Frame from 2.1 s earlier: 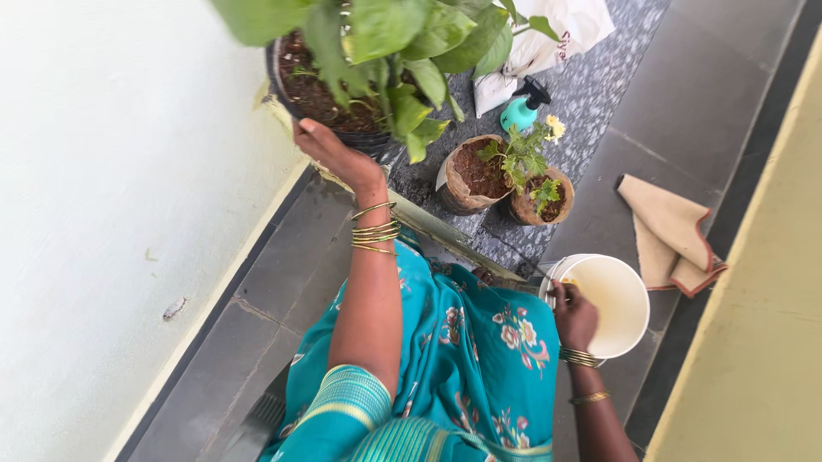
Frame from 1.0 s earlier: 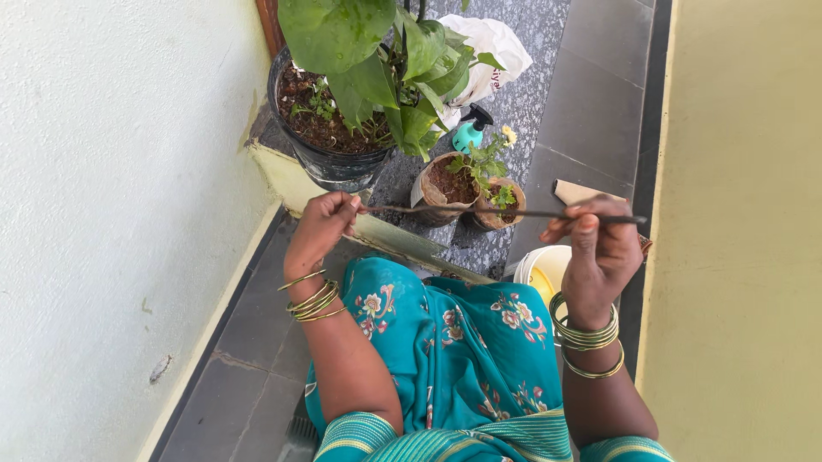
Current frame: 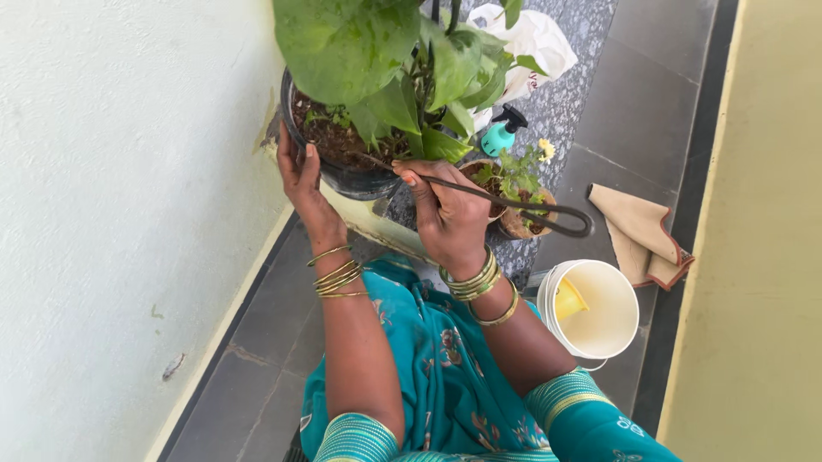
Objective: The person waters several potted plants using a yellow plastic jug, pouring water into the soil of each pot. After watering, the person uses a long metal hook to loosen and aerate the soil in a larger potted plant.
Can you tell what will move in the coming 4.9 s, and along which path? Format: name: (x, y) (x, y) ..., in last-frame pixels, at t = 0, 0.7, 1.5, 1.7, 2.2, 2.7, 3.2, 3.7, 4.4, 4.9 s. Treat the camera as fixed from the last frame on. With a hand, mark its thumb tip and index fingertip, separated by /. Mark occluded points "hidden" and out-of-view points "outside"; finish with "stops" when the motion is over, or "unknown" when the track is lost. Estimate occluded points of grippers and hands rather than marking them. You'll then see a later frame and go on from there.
long metal hook with looped handle: (482, 195) (466, 206) (497, 206) (481, 199) (504, 184) (528, 216) (487, 199) (469, 210) (459, 198) (528, 188)
right hand: (412, 173)/(407, 168) (397, 174)/(393, 167) (417, 175)/(410, 168) (406, 173)/(402, 167) (435, 164)/(430, 161) (442, 173)/(435, 166) (412, 170)/(409, 166) (396, 176)/(393, 170) (390, 172)/(384, 165) (440, 165)/(434, 161)

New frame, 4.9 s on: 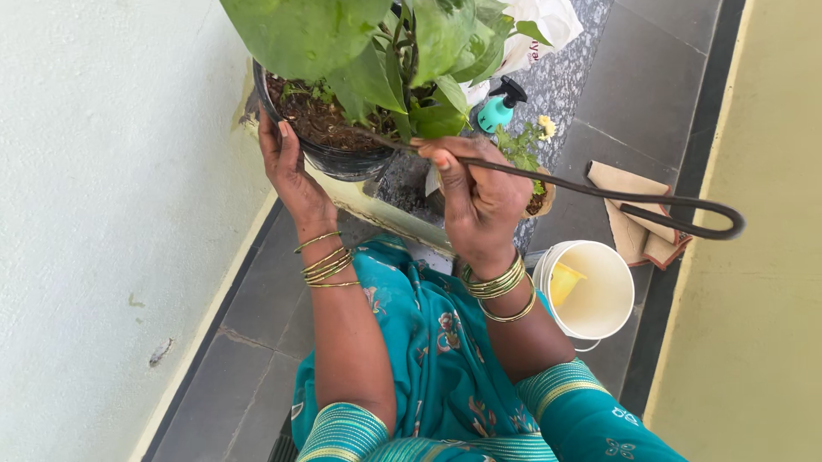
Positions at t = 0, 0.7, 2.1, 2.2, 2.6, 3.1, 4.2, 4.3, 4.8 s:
long metal hook with looped handle: (527, 175) (553, 169) (742, 210) (744, 171) (774, 170) (721, 141) (501, 128) (536, 140) (540, 119)
left hand: (284, 124)/(266, 98) (285, 125)/(262, 100) (448, 190)/(436, 187) (490, 184)/(482, 176) (478, 128)/(493, 95) (392, 61)/(372, 22) (380, 86)/(356, 63) (382, 85)/(359, 64) (511, 239)/(527, 177)
right hand: (430, 151)/(424, 146) (440, 152)/(437, 152) outside/(775, 223) outside/(785, 192) (768, 152)/(730, 148) (669, 120)/(640, 117) (472, 116)/(469, 106) (486, 115)/(485, 105) (499, 108)/(498, 94)

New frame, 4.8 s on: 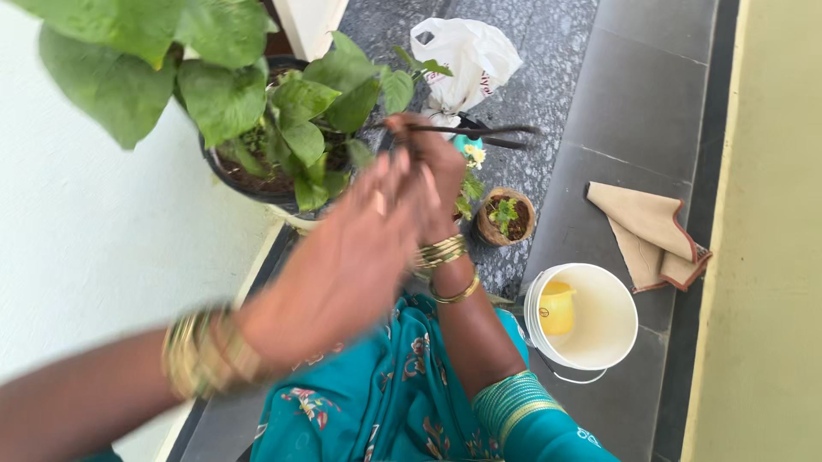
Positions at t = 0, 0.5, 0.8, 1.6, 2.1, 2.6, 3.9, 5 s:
long metal hook with looped handle: (443, 130) (581, 128) (583, 119) (583, 127) (431, 192) (401, 149) (438, 155) (471, 118)
large leafy plant in black pot: (276, 139) (295, 139) (293, 139) (279, 141) (286, 140) (274, 143) (290, 142) (290, 142)
left hand: (402, 246)/(410, 186) (227, 109)/(235, 107) (225, 109)/(228, 104) (224, 178)/(236, 182) (225, 137)/(206, 112) (228, 174)/(205, 165) (213, 35)/(241, 42) (259, 40)/(267, 28)
right hand: (401, 126)/(399, 113) (554, 103)/(539, 99) (586, 102)/(566, 103) (629, 123)/(601, 130) (348, 168)/(345, 164) (339, 138)/(336, 139) (380, 135)/(370, 135) (439, 102)/(428, 103)

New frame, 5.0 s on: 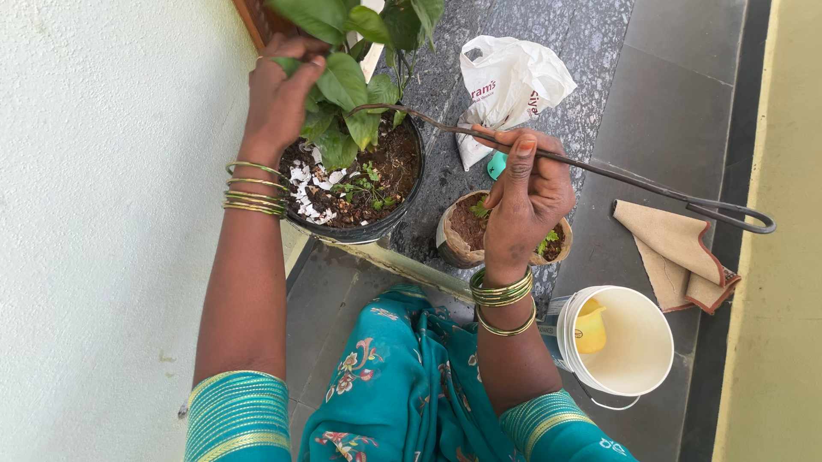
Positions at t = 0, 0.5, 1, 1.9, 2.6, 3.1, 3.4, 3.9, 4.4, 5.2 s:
long metal hook with looped handle: (555, 158) (545, 160) (545, 160) (416, 195) (355, 159) (337, 177) (257, 119) (284, 198) (362, 232) (244, 89)
large leafy plant in black pot: (349, 167) (349, 167) (349, 167) (338, 158) (338, 166) (333, 161) (326, 169) (330, 162) (331, 167) (335, 167)
left hand: (322, 65)/(326, 52) (309, 47)/(327, 50) (306, 54)/(345, 71) (250, 193)/(266, 169) (251, 196)/(265, 166) (247, 194)/(254, 168) (240, 198)/(258, 164) (247, 189)/(270, 179) (245, 191)/(266, 171) (248, 192)/(261, 166)
right hand: (524, 142)/(506, 139) (505, 144)/(487, 140) (498, 147)/(480, 145) (342, 177)/(335, 175) (272, 168)/(271, 175) (274, 189)/(278, 190) (244, 158)/(244, 155) (266, 216)/(260, 208) (295, 216)/(291, 215) (228, 117)/(239, 124)

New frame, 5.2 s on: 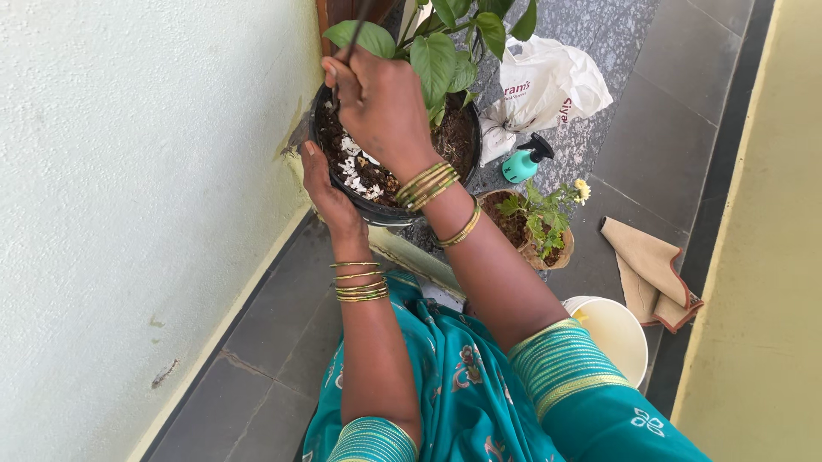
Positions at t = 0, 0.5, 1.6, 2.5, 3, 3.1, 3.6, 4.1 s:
long metal hook with looped handle: (353, 38) (372, 150) (353, 34) (476, 61) (331, 55) (335, 96) (531, 134) (321, 92)
left hand: (308, 145)/(319, 122) (318, 145)/(332, 136) (313, 148)/(320, 126) (311, 150)/(330, 129) (303, 161)/(316, 134) (303, 157)/(324, 137) (296, 150)/(328, 126) (292, 151)/(318, 121)
right hand: (330, 63)/(335, 73) (340, 158)/(339, 154) (335, 36)/(342, 56) (392, 76)/(386, 82) (316, 84)/(324, 95) (322, 129)/(323, 130) (425, 124)/(411, 133) (319, 112)/(321, 109)

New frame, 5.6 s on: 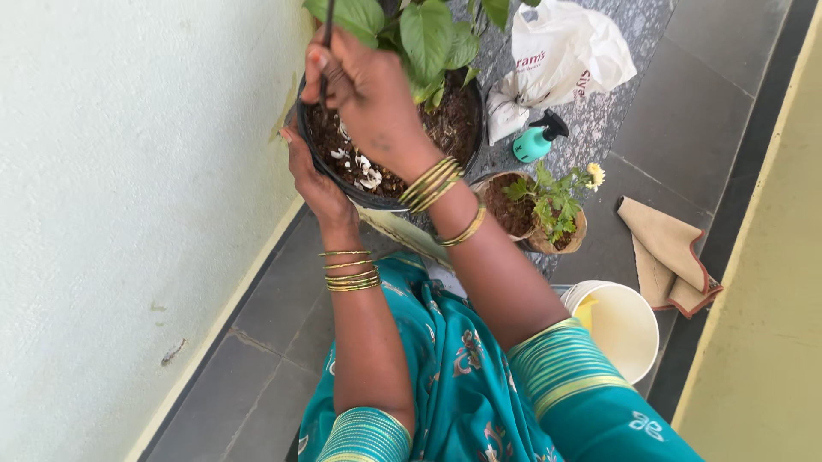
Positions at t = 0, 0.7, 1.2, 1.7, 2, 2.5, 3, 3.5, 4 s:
long metal hook with looped handle: (327, 36) (480, 196) (375, 62) (381, 69) (432, 222) (476, 32) (335, 22) (457, 220) (412, 82)
left hand: (281, 136)/(311, 99) (290, 131)/(322, 101) (288, 135)/(312, 99) (296, 127)/(324, 104) (297, 128)/(332, 111) (299, 129)/(325, 101) (307, 126)/(309, 102) (305, 128)/(331, 112) (304, 135)/(314, 111)
right hand: (310, 53)/(307, 58) (442, 194)/(421, 186) (354, 38)/(339, 37) (355, 120)/(342, 97) (395, 186)/(381, 194) (433, 26)/(416, 19) outside (408, 178)/(398, 190) (366, 67)/(359, 71)

